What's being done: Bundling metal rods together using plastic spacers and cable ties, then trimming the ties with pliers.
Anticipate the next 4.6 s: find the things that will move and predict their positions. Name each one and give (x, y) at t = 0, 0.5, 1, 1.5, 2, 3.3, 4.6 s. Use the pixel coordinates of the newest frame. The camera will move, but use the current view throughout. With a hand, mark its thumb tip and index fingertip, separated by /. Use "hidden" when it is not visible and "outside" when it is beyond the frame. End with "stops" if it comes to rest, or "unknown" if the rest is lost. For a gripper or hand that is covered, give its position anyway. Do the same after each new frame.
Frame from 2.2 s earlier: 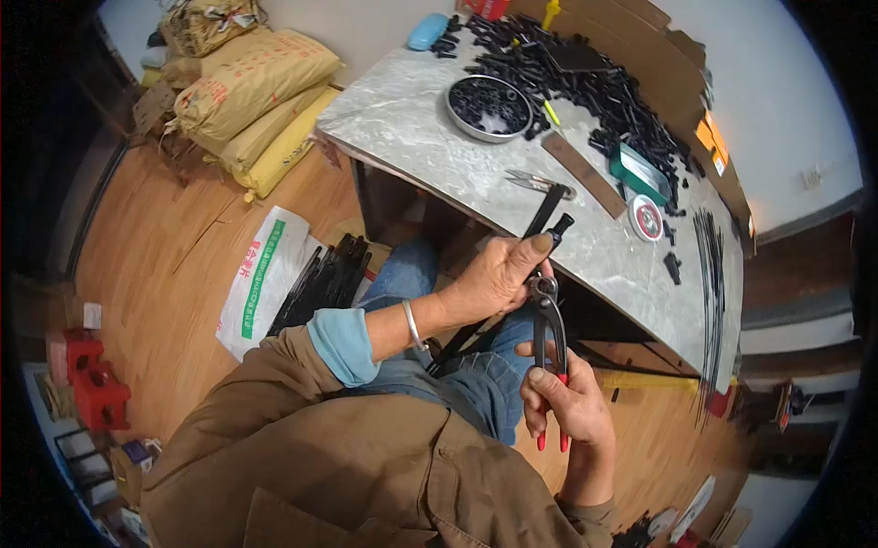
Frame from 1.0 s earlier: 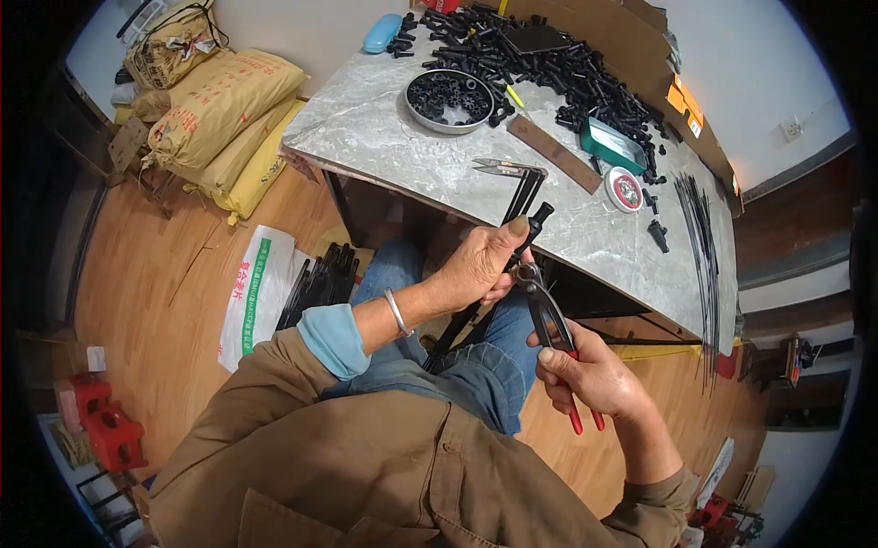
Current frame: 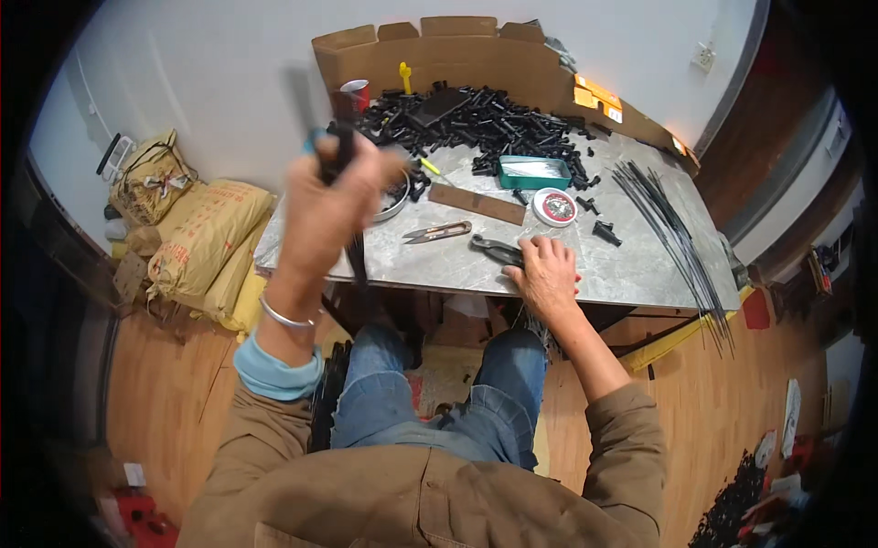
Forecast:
bundle of black metal rods: (346, 205) (437, 345) (520, 347) (444, 367) (438, 372) (436, 329) (436, 343)
left hand: (386, 156)/(371, 185) (331, 259)/(344, 285) (499, 350)/(500, 336) (465, 313)/(469, 314) (465, 323)/(455, 334) (392, 186)/(391, 183) (445, 263)/(454, 265)
right hand: (508, 270)/(523, 256) (520, 389)/(494, 377) (537, 331)/(532, 338) (465, 336)/(468, 331) (459, 334)/(467, 343) (453, 297)/(452, 301) (447, 307)/(444, 310)

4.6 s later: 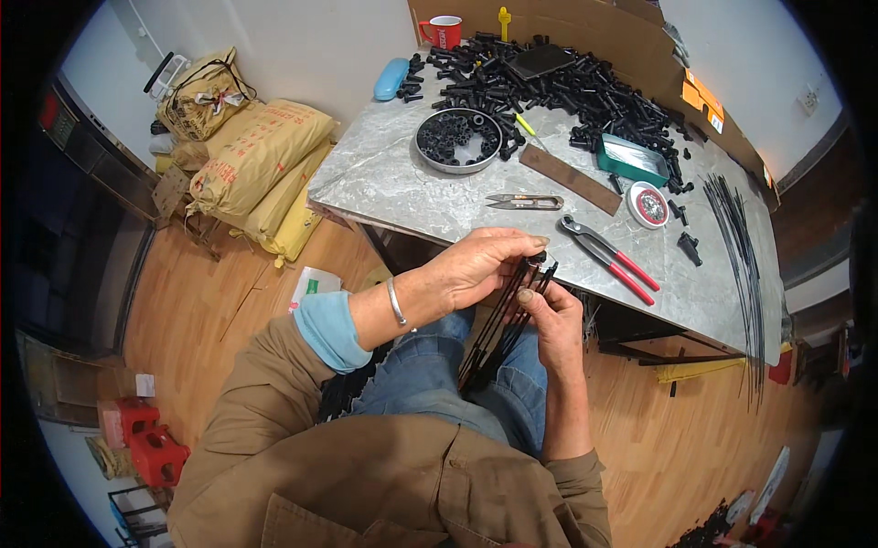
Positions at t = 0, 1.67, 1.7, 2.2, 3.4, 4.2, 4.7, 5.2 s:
bundle of black metal rods: (502, 329) (508, 330) (509, 330) (513, 330) (518, 360) (503, 349) stops
black plastic ring spacer: (536, 256) (552, 259) (553, 261) (552, 258) (549, 308) (534, 271) (534, 280) (526, 282)
left hand: (535, 244)/(542, 247) (555, 256)/(552, 255) (557, 261)/(555, 256) (554, 271)/(559, 256) (553, 322)/(571, 307) (541, 291)/(541, 271) (540, 304)/(542, 287) (545, 311)/(539, 308)
right hand: (523, 291)/(518, 292) (528, 290)/(523, 294) (529, 290)/(525, 293) (542, 289)/(534, 289) (530, 333)/(534, 340) (527, 302)/(529, 311) (533, 307)/(526, 317) (522, 315)/(518, 320)

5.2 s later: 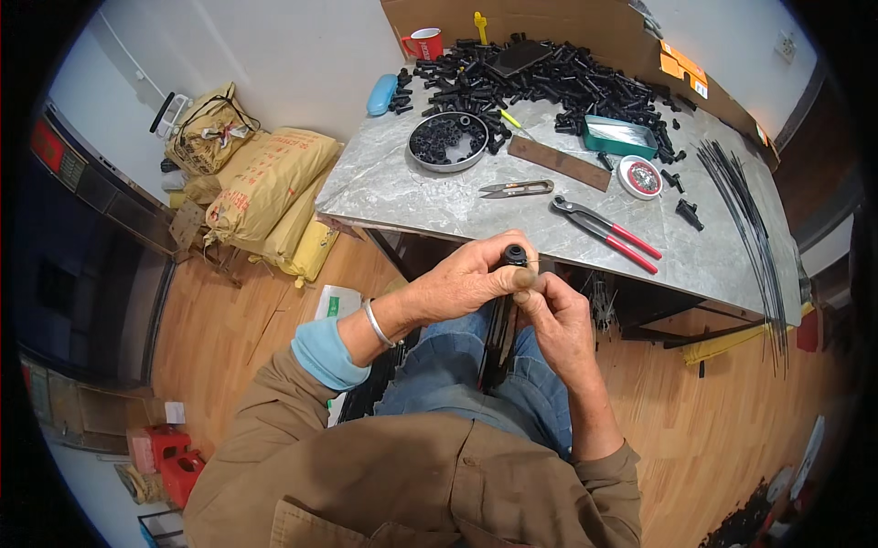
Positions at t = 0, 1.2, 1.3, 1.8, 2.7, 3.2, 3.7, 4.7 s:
red-handled pliers: (606, 232) (606, 232) (606, 232) (613, 219) (566, 285) (542, 307) (551, 337) (533, 357)
bundle of black metal rods: (501, 329) (478, 326) (475, 328) (469, 328) (470, 324) (466, 321) (472, 336) (468, 334)
black plastic ring spacer: (514, 256) (492, 262) (490, 262) (496, 262) (497, 255) (487, 258) hidden hidden
left hand: (535, 280)/(532, 280) (475, 230)/(497, 274) (474, 231)/(494, 275) (475, 222)/(507, 271) (475, 219)/(511, 259) (465, 223)/(505, 268) (489, 246)/(512, 286) (484, 246)/(514, 293)
right hand: (520, 292)/(518, 298) (528, 268)/(522, 290) (580, 247)/(581, 261) (624, 242)/(634, 245) (585, 315)/(592, 302) (553, 341)/(550, 327) (564, 360)/(564, 348) (545, 367)/(532, 391)

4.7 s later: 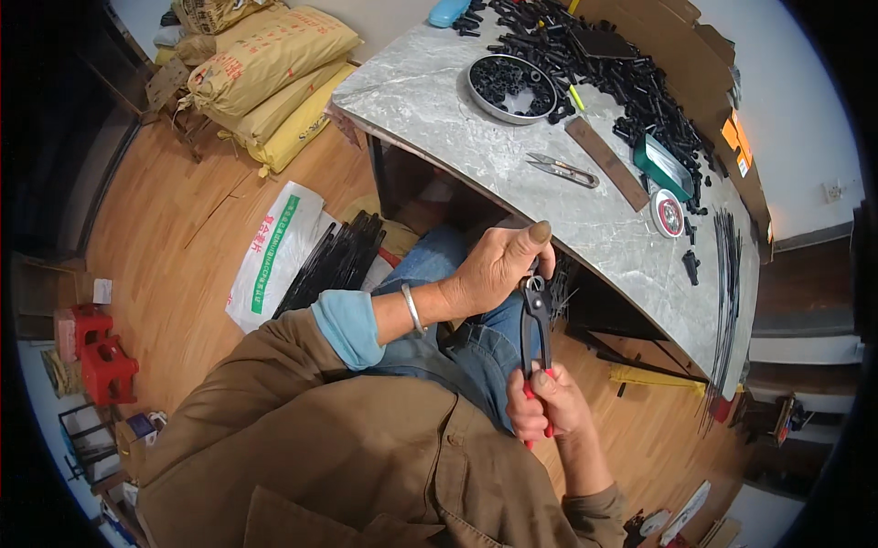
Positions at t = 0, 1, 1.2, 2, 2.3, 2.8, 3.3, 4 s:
red-handled pliers: (535, 349) (545, 331) (636, 275) (683, 204) (700, 209) (626, 246) (592, 260) (581, 259)
bundle of black metal rods: (480, 307) (489, 305) (484, 289) (514, 259) (511, 266) (521, 291) (512, 324) (474, 320)
black plastic ring spacer: hidden hidden (524, 235) (539, 220) (537, 226) (567, 235) (555, 278) hidden
left hand: (540, 224)/(535, 277) (548, 235)/(529, 271) (530, 193)/(529, 258) (542, 180)/(544, 241) (540, 185)/(543, 247) (576, 237)/(593, 238) (564, 291)/(575, 249) (523, 232)/(551, 237)
right hand: (545, 364)/(521, 382) (536, 346)/(529, 359) (641, 280)/(645, 271) (680, 215)/(684, 219) (688, 210)/(681, 221) (613, 239)/(591, 256) (579, 247)/(580, 252) (547, 253)/(532, 257)

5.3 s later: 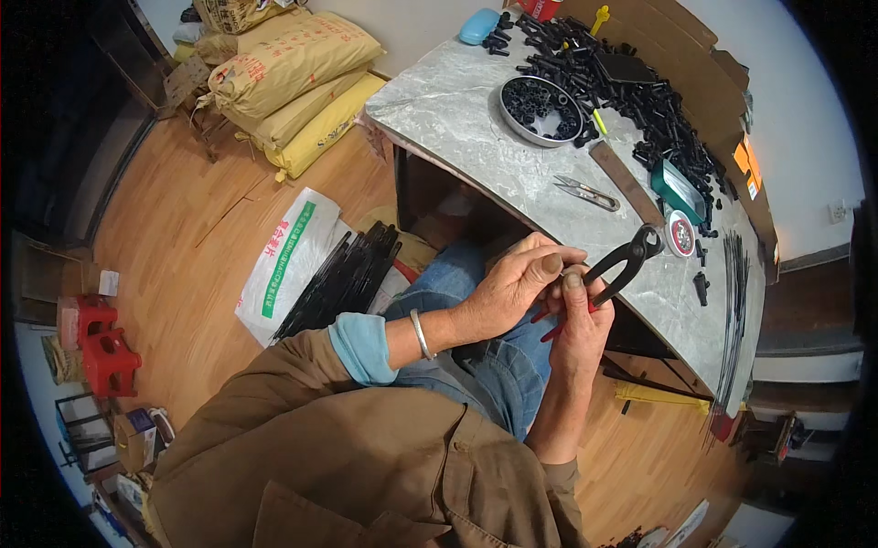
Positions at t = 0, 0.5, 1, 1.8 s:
red-handled pliers: (604, 281) (605, 283) (612, 292) (552, 253)
left hand: (558, 257)/(582, 259) (561, 260)/(584, 262) (573, 274)/(585, 267) (506, 217)/(531, 235)
right hand: (573, 274)/(562, 278) (575, 276)/(564, 276) (582, 281)/(581, 270) (527, 249)/(538, 227)

